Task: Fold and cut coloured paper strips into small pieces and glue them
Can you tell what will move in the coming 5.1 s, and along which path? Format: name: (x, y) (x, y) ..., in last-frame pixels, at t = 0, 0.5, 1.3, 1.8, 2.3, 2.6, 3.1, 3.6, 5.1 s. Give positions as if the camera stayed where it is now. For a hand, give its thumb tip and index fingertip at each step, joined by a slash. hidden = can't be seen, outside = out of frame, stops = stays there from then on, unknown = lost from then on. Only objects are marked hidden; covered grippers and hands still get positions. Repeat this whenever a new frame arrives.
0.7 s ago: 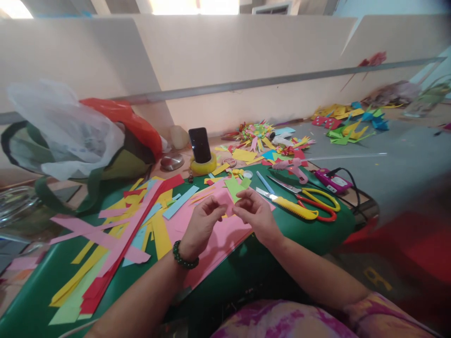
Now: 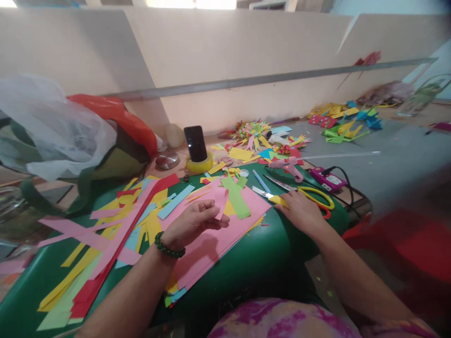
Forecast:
yellow utility knife: (281, 202) (286, 212) (270, 213) (269, 214) (266, 202) (276, 197) (270, 201) (270, 201) hidden
small folded pink paper piece: (219, 204) (220, 204) (224, 208) (226, 210) (231, 214) (183, 199) (182, 224) stops
long pink paper strip: (124, 227) (124, 227) (124, 227) (124, 227) (124, 227) (124, 227) (124, 227) (124, 227) (120, 216)
left hand: (224, 206)/(214, 214) (225, 208)/(217, 216) (229, 211)/(225, 220) (233, 213)/(226, 222) (235, 220)/(222, 227) (185, 209)/(177, 214) (144, 202)/(139, 208) (168, 210)/(169, 214) (127, 227)/(134, 217)
right hand: (276, 203)/(282, 203) (288, 219)/(278, 204) (272, 217)/(266, 204) (268, 218)/(263, 205) (267, 208)/(265, 195) (277, 200)/(277, 196) (271, 203)/(272, 199) (270, 205)/(272, 200) unknown

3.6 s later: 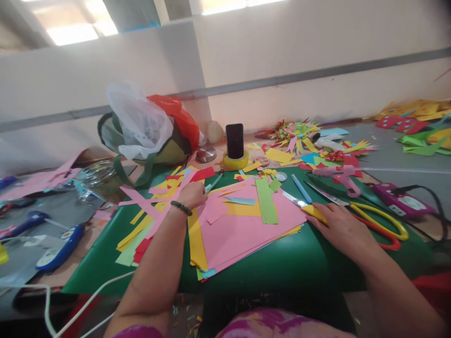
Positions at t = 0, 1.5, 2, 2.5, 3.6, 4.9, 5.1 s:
yellow utility knife: (309, 209) hidden (309, 210) hidden (324, 213) stops
long pink paper strip: (179, 191) (173, 193) (171, 194) (162, 183) (283, 186) (255, 199) (252, 203)
left hand: (203, 197)/(204, 201) (171, 204)/(176, 198) (173, 199)/(175, 193) (173, 178)/(172, 187) (246, 189)/(244, 198) (252, 188)/(256, 192) (254, 191)/(255, 194)

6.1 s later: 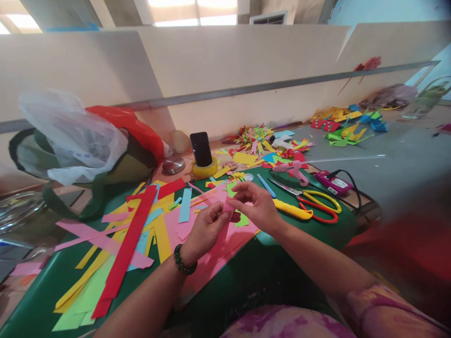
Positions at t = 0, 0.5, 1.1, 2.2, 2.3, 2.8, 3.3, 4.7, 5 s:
yellow utility knife: (285, 207) (285, 207) (285, 207) (285, 207) (285, 207) (285, 207) (281, 205) (267, 218) (256, 220)
long pink paper strip: (227, 210) (239, 205) (238, 219) (229, 214) (228, 217) (228, 217) (216, 234) (222, 235) (224, 237)
left hand: (237, 210)/(235, 216) (235, 213)/(229, 224) (220, 213)/(213, 219) (214, 191)/(221, 194) (213, 191)/(218, 192) (211, 191)/(216, 193) (227, 202)/(227, 205) (232, 210)/(233, 219) (234, 212)/(236, 217)
right hand: (228, 202)/(231, 192) (248, 185)/(257, 174) (262, 219)/(263, 203) (240, 227)/(245, 219) (240, 228)/(245, 220) (242, 233)/(243, 229) (272, 207)/(278, 204) (266, 224)/(262, 208) (257, 226)/(255, 211)

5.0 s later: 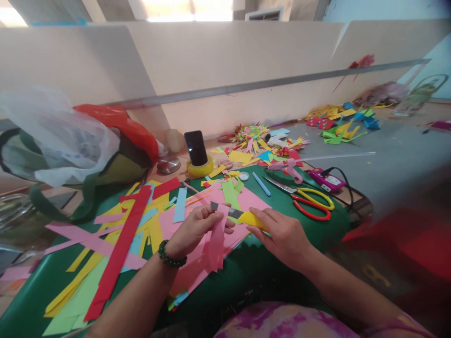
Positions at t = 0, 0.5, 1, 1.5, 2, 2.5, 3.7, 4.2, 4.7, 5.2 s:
yellow utility knife: (248, 219) (277, 198) (282, 203) (282, 203) (282, 203) (282, 203) (282, 203) (282, 203) (280, 200) (266, 214)
long pink paper strip: (218, 237) (208, 237) (220, 225) (226, 202) (217, 210) (224, 215) (224, 220) (219, 209) (206, 199) (212, 206)
left hand: (227, 211)/(230, 216) (219, 204)/(216, 210) (227, 205)/(221, 208) (210, 193)/(217, 204) (221, 203)/(219, 204) (225, 211)/(225, 219) (228, 210)/(223, 227) (222, 206)/(222, 213) (205, 193)/(206, 198) (213, 200)/(214, 210)
right hand: (250, 225)/(249, 210) (275, 201)/(278, 196) (222, 215)/(229, 213) (237, 215)/(230, 219) (225, 229)/(219, 232) (217, 217)/(233, 224) (223, 206)/(231, 202) (216, 219)/(219, 200) (271, 204)/(273, 196) (273, 215)/(260, 212)

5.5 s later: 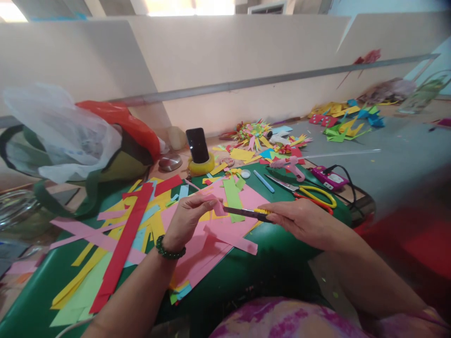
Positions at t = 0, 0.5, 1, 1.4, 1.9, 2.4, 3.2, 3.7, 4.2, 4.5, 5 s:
yellow utility knife: (262, 216) (252, 230) (281, 199) (284, 202) stops
long pink paper strip: (216, 205) (208, 200) hidden hidden hidden hidden hidden hidden hidden hidden hidden
short pink paper strip: (236, 240) (236, 240) (236, 240) (220, 236) (226, 236) (233, 239) (238, 218) (225, 231) (224, 214) stops
left hand: (219, 200)/(221, 211) (210, 194)/(212, 201) unknown
right hand: (268, 214)/(255, 211) (261, 223)/(251, 226) (274, 201)/(275, 197) (228, 242)/(229, 236) (227, 246)/(225, 236) (246, 244)/(238, 245) (240, 228)/(236, 214) (235, 224)/(224, 228) (225, 219)/(232, 223) (224, 217)/(233, 222) (221, 218)/(235, 214)

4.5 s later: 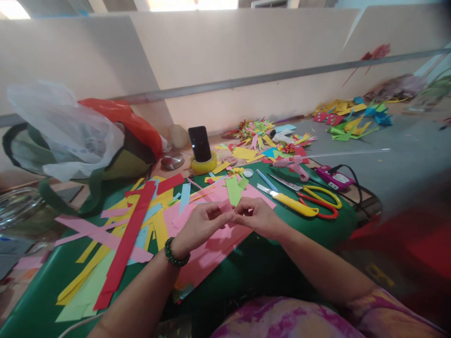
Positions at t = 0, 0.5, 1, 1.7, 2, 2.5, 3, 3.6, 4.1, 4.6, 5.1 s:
yellow utility knife: (288, 201) (288, 201) (288, 201) (282, 204) (272, 206) (261, 216) (247, 231) (283, 196) (282, 198) (289, 201) (289, 201)
short pink paper strip: (230, 218) (228, 215) (228, 217) (212, 201) (214, 203) (220, 209) (208, 202) (187, 223) hidden hidden hidden
short pink paper strip: (208, 234) (208, 234) (208, 234) (208, 234) (208, 234) (208, 234) (208, 234) (208, 234) (208, 226) (217, 203) (216, 212)
left hand: (235, 211)/(230, 222) (231, 207)/(230, 222) (229, 205)/(226, 220) (212, 192)/(213, 206) (213, 194)/(215, 204) (220, 201)/(221, 211) (202, 189)/(206, 201) (186, 211)/(178, 213) (220, 217)/(206, 225) (227, 205)/(223, 209) (220, 194)/(223, 200)
right hand: (227, 216)/(236, 222) (224, 217)/(237, 213) (224, 219)/(237, 217) (282, 209)/(280, 202) (275, 208)/(268, 207) (263, 213)/(259, 217) (255, 225)/(252, 231) (283, 197)/(286, 195) (278, 198)/(276, 195) (229, 224)/(222, 228) (233, 229)/(235, 234)

